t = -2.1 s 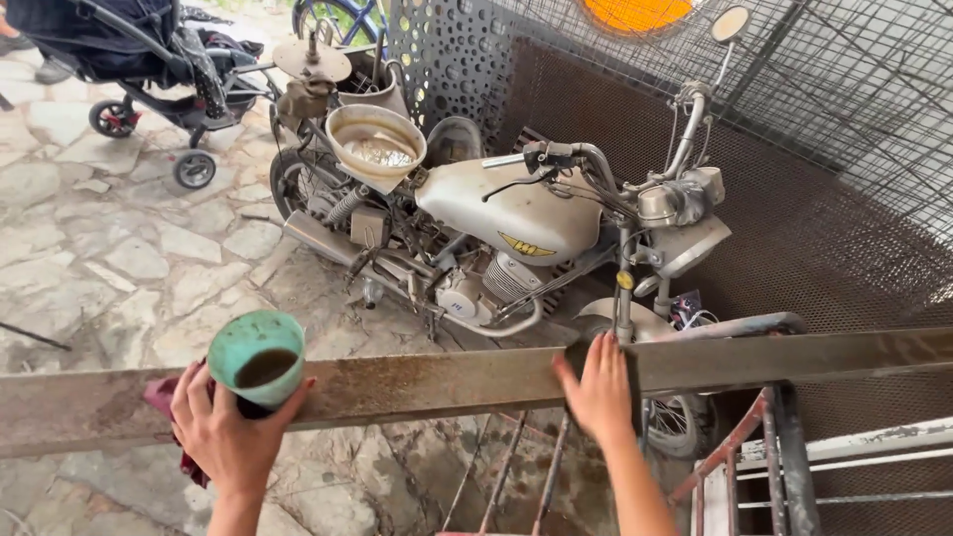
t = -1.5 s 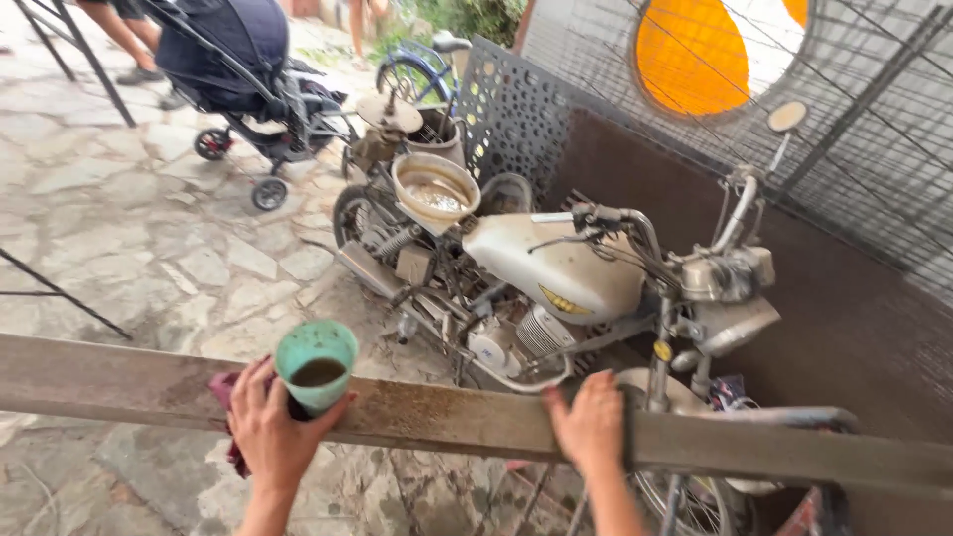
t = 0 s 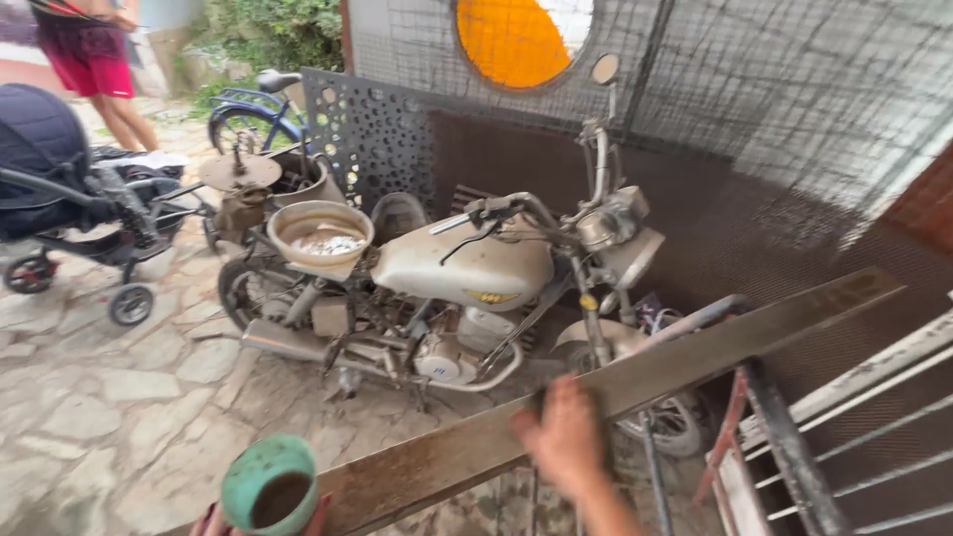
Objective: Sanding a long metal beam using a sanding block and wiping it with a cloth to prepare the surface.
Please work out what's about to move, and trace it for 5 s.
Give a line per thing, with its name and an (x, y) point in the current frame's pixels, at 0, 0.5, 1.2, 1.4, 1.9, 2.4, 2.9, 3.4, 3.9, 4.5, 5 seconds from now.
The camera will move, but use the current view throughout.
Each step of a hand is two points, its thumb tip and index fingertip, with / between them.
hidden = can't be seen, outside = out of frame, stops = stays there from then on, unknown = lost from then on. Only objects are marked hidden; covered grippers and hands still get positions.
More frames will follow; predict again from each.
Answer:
dark sanding pad: (567, 424) (572, 419) (438, 485) (485, 436) (528, 425) (581, 419) (493, 438) (511, 462) (497, 461) (480, 468) (504, 454)
right hand: (518, 415)/(557, 379) (522, 418)/(552, 393) (386, 522)/(400, 436) (450, 461)/(463, 410) (491, 448)/(520, 388) (530, 432)/(567, 383) (443, 477)/(466, 406) (460, 485)/(483, 411) (442, 497)/(471, 415) (433, 527)/(455, 441) (449, 487)/(476, 417)

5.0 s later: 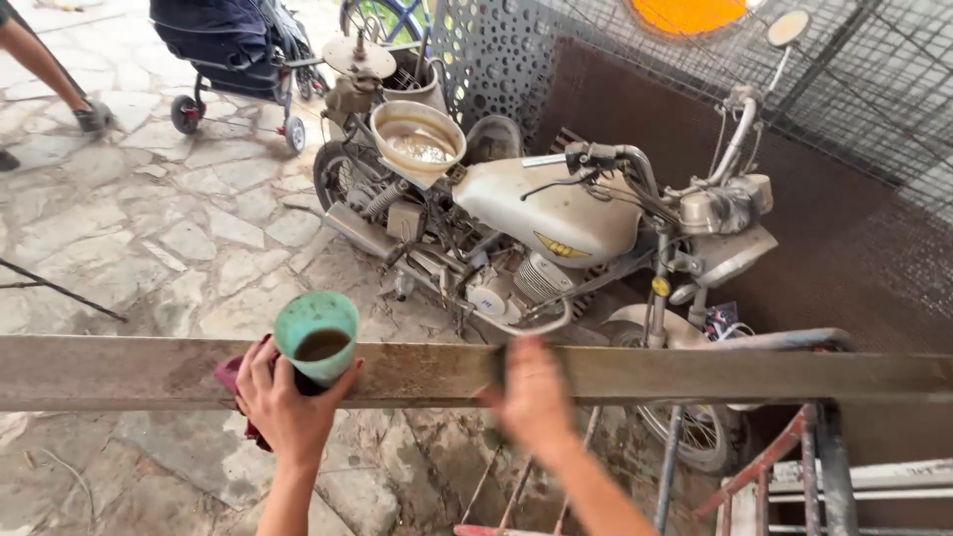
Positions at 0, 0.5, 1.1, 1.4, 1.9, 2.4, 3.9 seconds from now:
dark sanding pad: (530, 377) (553, 357) (445, 383) (480, 351) (521, 386) (596, 376) (508, 364)
green plastic cup: (317, 337) (226, 336) (233, 342) (233, 340) stops
maroon cloth: (235, 386) (151, 393) (147, 384) (146, 379) (146, 378) (151, 376) (154, 382)
left hand: (354, 363)/(295, 358) (270, 364)/(213, 366) (272, 371)/(206, 345) (272, 365)/(209, 346) (273, 369)/(202, 337) (278, 370)/(203, 337) (289, 371)/(207, 345)
right hand: (471, 385)/(515, 336) (499, 339)/(555, 315) (375, 384)/(438, 333) (441, 344)/(484, 305) (461, 386)/(514, 345) (551, 353)/(604, 328) (451, 379)/(486, 317)

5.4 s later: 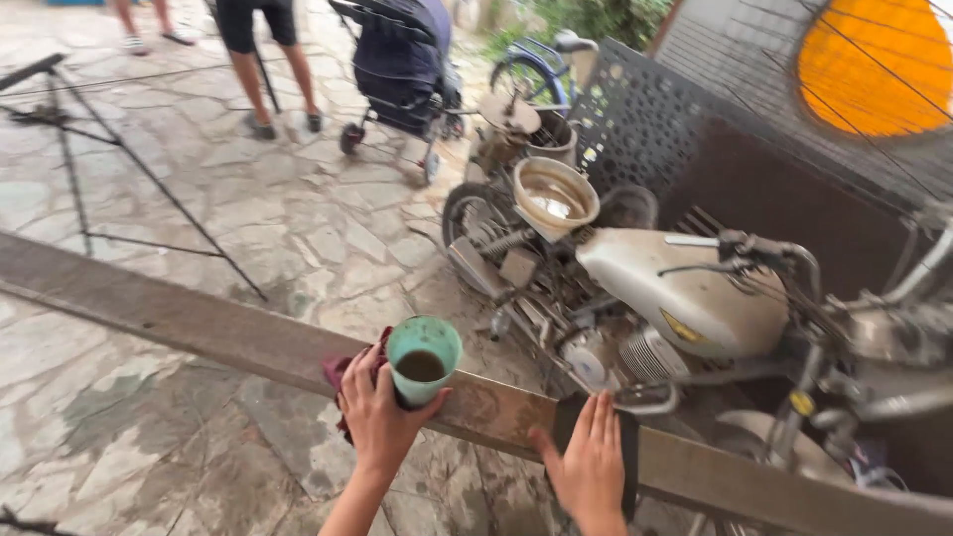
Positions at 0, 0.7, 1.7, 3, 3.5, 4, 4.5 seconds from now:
dark sanding pad: (594, 451) (659, 445) (677, 499) (674, 500) (648, 453) (611, 446) (640, 442)
right hand: (533, 437)/(596, 397) (600, 411)/(661, 395) (603, 505)/(655, 446) (594, 516)/(655, 451) (588, 447)/(639, 400) (547, 446)/(595, 395) (576, 427)/(630, 392)

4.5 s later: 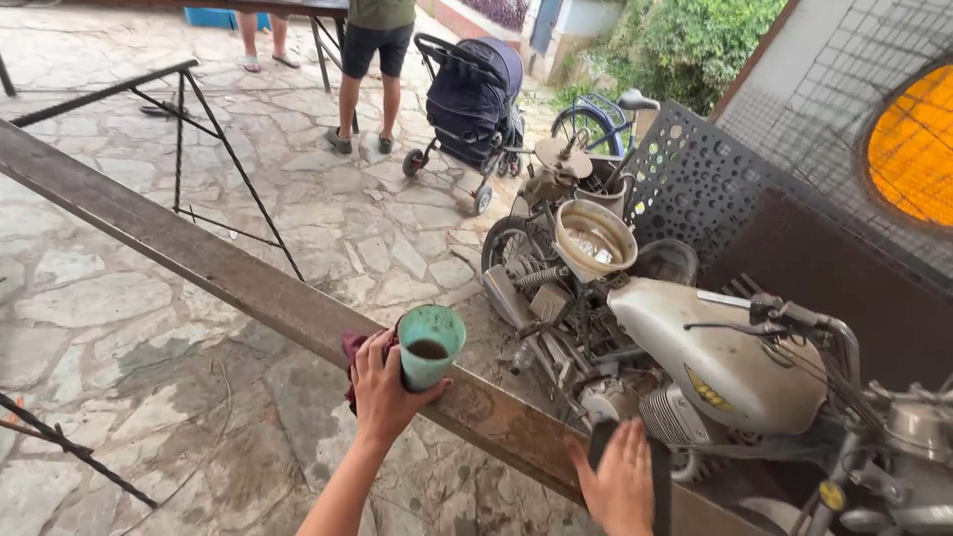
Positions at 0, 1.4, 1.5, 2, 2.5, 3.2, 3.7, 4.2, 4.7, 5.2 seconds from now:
dark sanding pad: (630, 471) (624, 489) (608, 470) (590, 501) outside (625, 516) (653, 533) outside (646, 505) (595, 460)
right hand: (568, 442)/(629, 423) (558, 473)/(621, 439) (545, 448)/(606, 419) (517, 507)/(580, 448) (610, 514)/(679, 481) (549, 503)/(613, 459) (573, 517)/(640, 480) (585, 530)/(668, 498) (572, 495)/(639, 449) (521, 438)/(588, 408)

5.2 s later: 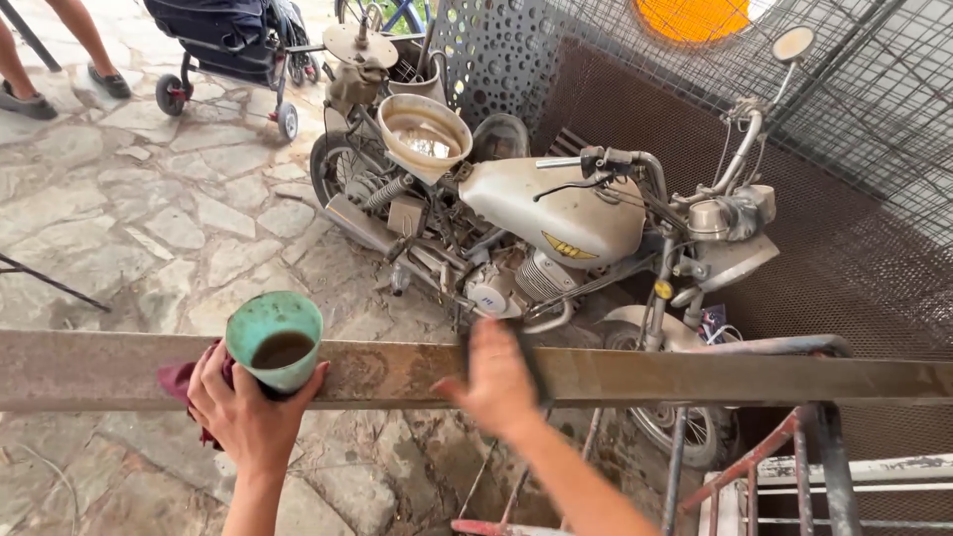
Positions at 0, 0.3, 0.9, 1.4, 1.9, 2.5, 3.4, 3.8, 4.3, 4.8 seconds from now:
dark sanding pad: (500, 365) (528, 369) (548, 392) (558, 362) (501, 392) (508, 359) (491, 397) (505, 407) (526, 369) (476, 360)
left hand: (321, 360)/(245, 359) (324, 363)/(249, 365) (322, 365)/(243, 358) (322, 365)/(233, 342) (320, 365)/(230, 340) (320, 363)/(239, 348) (321, 364)/(240, 349) (321, 364)/(240, 341) (322, 367)/(243, 354) (321, 364)/(253, 358)
right hand: (425, 380)/(478, 319) (459, 379)/(507, 322) (478, 412)/(530, 346) (484, 368)/(537, 318) (435, 447)/(473, 356) (437, 386)/(477, 325) (424, 450)/(461, 364) (438, 469)/(472, 376) (463, 403)/(501, 330) (418, 387)/(450, 322)

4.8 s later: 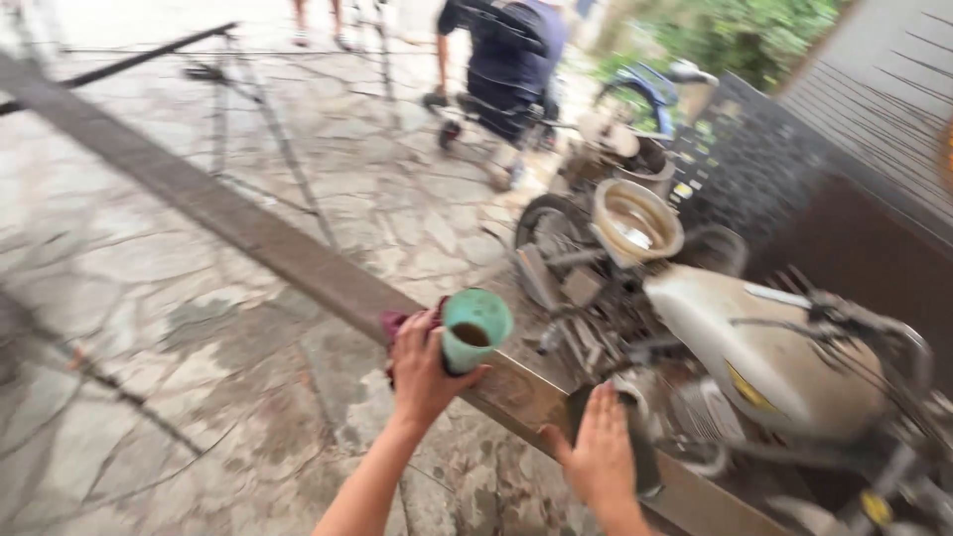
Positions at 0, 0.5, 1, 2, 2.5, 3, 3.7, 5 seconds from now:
dark sanding pad: (610, 438) (589, 436) (637, 438) (624, 468) (675, 485) (660, 474) outside outside
right hand: (546, 431)/(601, 389) (519, 462)/(580, 405) (577, 444)/(635, 414) (547, 485)/(615, 436) (606, 463)/(672, 437) (580, 444)/(649, 423) (706, 513)/(781, 513) outside

